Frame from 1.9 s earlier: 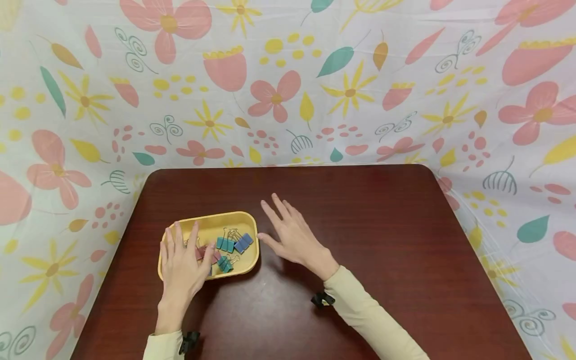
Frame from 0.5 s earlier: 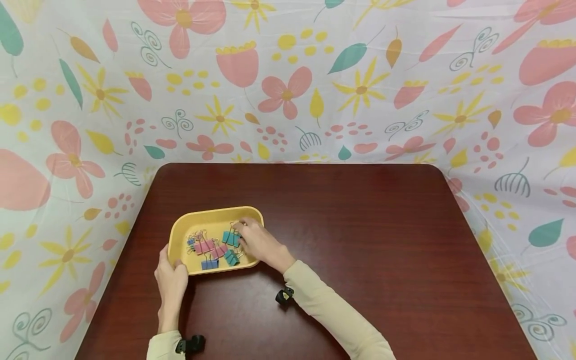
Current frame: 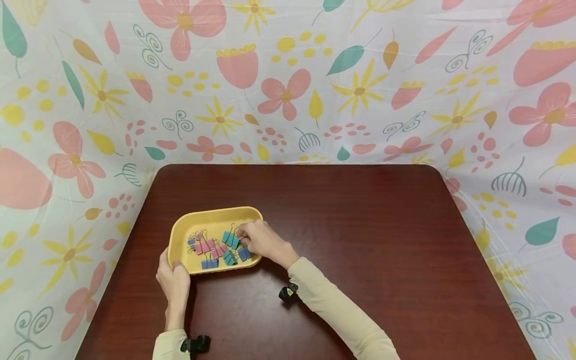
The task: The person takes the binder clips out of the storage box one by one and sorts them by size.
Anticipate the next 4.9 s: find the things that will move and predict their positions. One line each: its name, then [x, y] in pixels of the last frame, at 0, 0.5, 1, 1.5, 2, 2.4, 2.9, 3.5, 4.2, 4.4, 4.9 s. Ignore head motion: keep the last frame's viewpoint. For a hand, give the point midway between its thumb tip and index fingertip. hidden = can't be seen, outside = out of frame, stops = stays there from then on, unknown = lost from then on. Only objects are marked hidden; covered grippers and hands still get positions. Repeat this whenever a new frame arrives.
large blue binder clip: [245, 253] [242, 241] [257, 209] [276, 205] [281, 213] stops
right hand: [250, 238] [249, 226] [268, 194] [287, 189] [291, 198] [290, 196] [281, 189] [258, 197] [242, 213] [240, 218] [239, 226]

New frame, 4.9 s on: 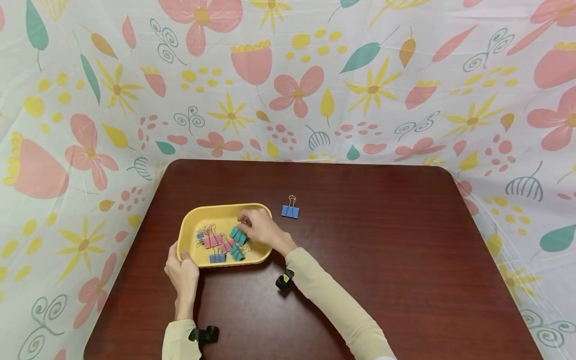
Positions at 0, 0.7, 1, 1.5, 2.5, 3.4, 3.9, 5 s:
large teal binder clip: [239, 235] [238, 229] [242, 225] [260, 217] [306, 207] [312, 214] stops
right hand: [247, 223] [248, 217] [249, 212] [270, 201] [315, 191] [322, 199] [314, 189] [260, 195]

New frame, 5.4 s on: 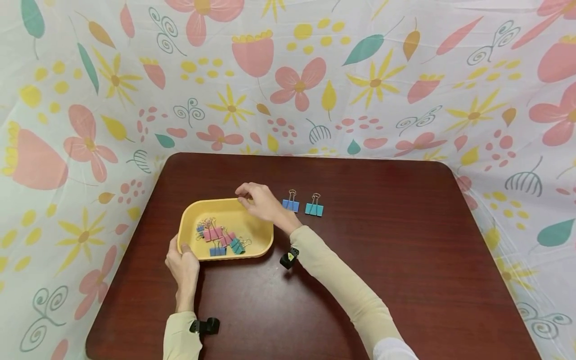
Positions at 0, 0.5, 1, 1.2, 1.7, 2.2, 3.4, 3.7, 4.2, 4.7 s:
large pink binder clip: [213, 234] [213, 234] [213, 234] [210, 237] [213, 239] [216, 225] [263, 212] [280, 211] [309, 206] [330, 208]
right hand: [246, 196] [226, 210] [212, 227] [214, 230] [218, 232] [222, 216] [268, 197] [287, 193] [318, 189] [341, 192]

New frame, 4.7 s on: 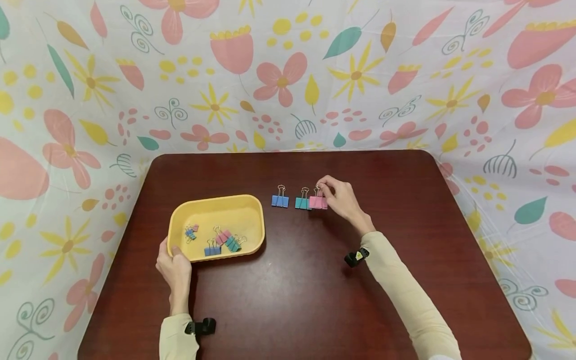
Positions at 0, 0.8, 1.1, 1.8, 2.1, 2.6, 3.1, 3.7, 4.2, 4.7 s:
large pink binder clip: [318, 202] [328, 206] stops
medium teal binder clip: [233, 244] [233, 244] [233, 244] [233, 244] [233, 244] [233, 244] [233, 244] [233, 245] [234, 237] [248, 218]
right hand: [328, 186] [338, 191] [335, 186] [284, 184] [262, 193] [245, 205] [237, 228] [241, 239] [243, 231] [254, 211]

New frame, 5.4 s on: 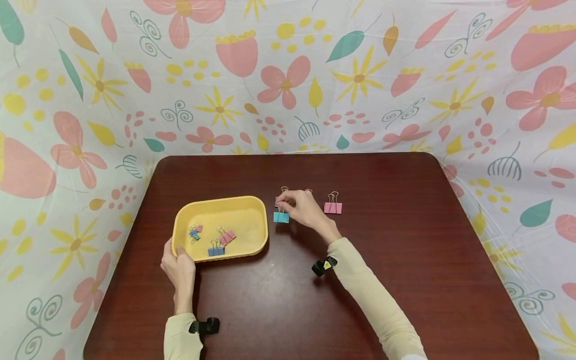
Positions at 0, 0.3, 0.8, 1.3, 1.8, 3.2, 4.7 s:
medium teal binder clip: [281, 217] [281, 225] [279, 232] stops
medium pink binder clip: [227, 237] [227, 237] [227, 237] [227, 237] [227, 237] [232, 233] [292, 221]
right hand: [286, 205] [287, 212] [284, 221] [274, 205] [234, 218] [239, 226] [298, 212]

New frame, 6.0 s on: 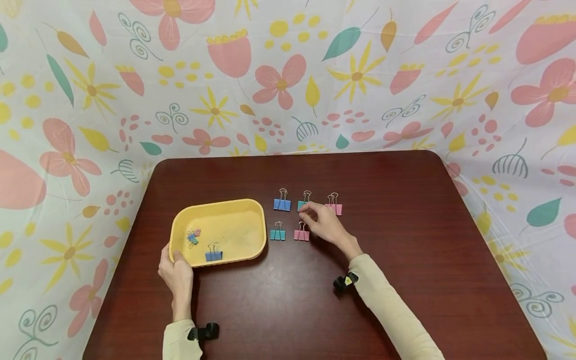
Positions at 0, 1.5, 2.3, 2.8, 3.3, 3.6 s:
medium blue binder clip: [213, 256] [213, 256] [212, 257] [215, 253] [227, 246] [235, 242]
right hand: [309, 214] [240, 218] [218, 253] [222, 251] [233, 241] [240, 230]

